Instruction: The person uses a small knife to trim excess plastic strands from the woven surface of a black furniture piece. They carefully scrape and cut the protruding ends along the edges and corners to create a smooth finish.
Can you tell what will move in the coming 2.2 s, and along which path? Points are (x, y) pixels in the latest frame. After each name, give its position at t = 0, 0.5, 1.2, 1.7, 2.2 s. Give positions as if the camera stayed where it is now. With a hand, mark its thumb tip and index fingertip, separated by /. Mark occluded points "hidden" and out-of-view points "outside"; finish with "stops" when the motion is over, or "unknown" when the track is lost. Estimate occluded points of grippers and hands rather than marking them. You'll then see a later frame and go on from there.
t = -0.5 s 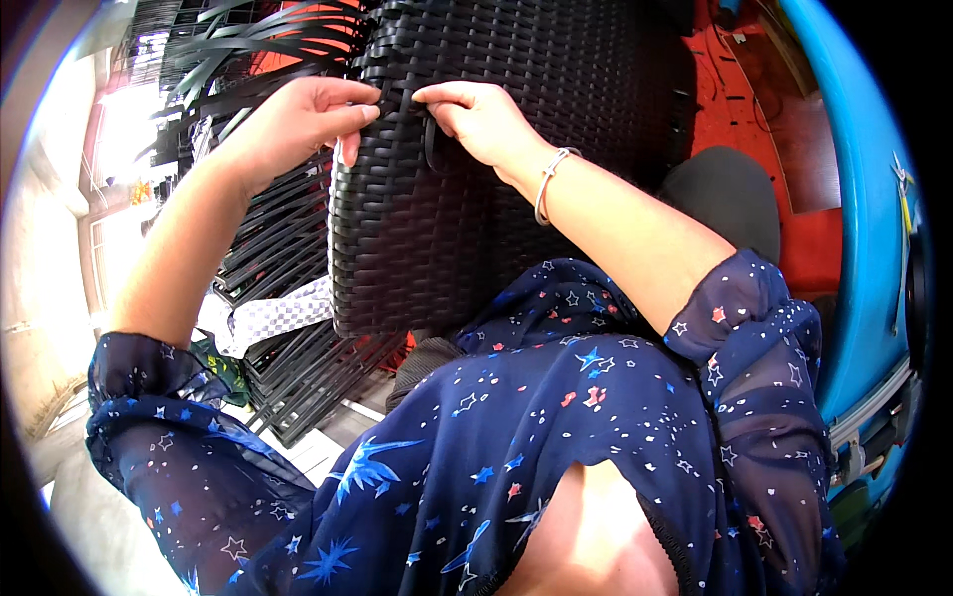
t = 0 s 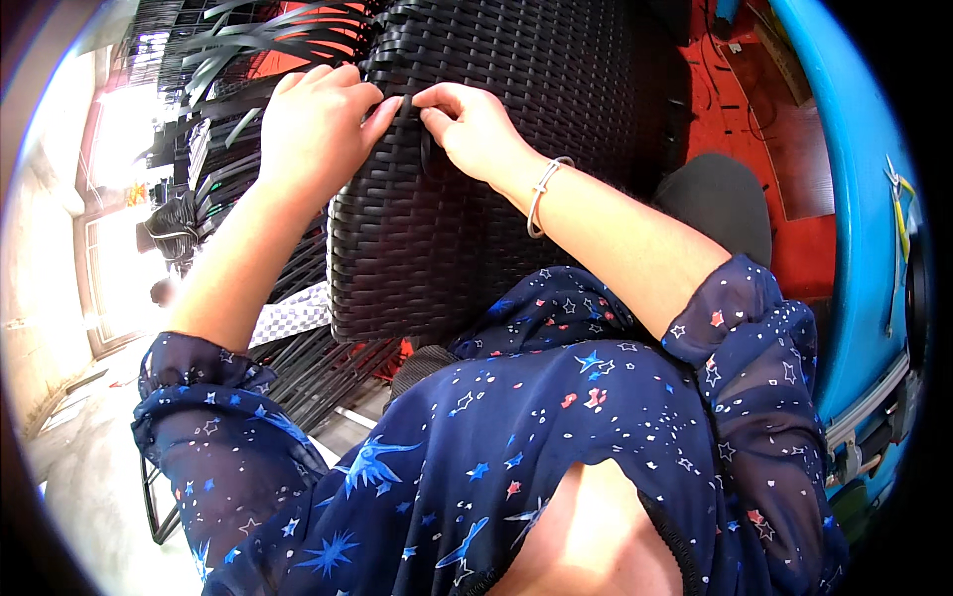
black plastic weaving strand: (415, 119) (387, 96) (406, 43) (400, 53) (469, 16)
left hand: (391, 105)/(371, 98) (335, 84)/(324, 81) (350, 135)/(344, 92) (341, 165)/(304, 112) (342, 133)/(381, 131)
right hand: (421, 112)/(412, 105) (417, 97)/(428, 94) (408, 46)/(407, 65) (425, 27)/(435, 38) outside

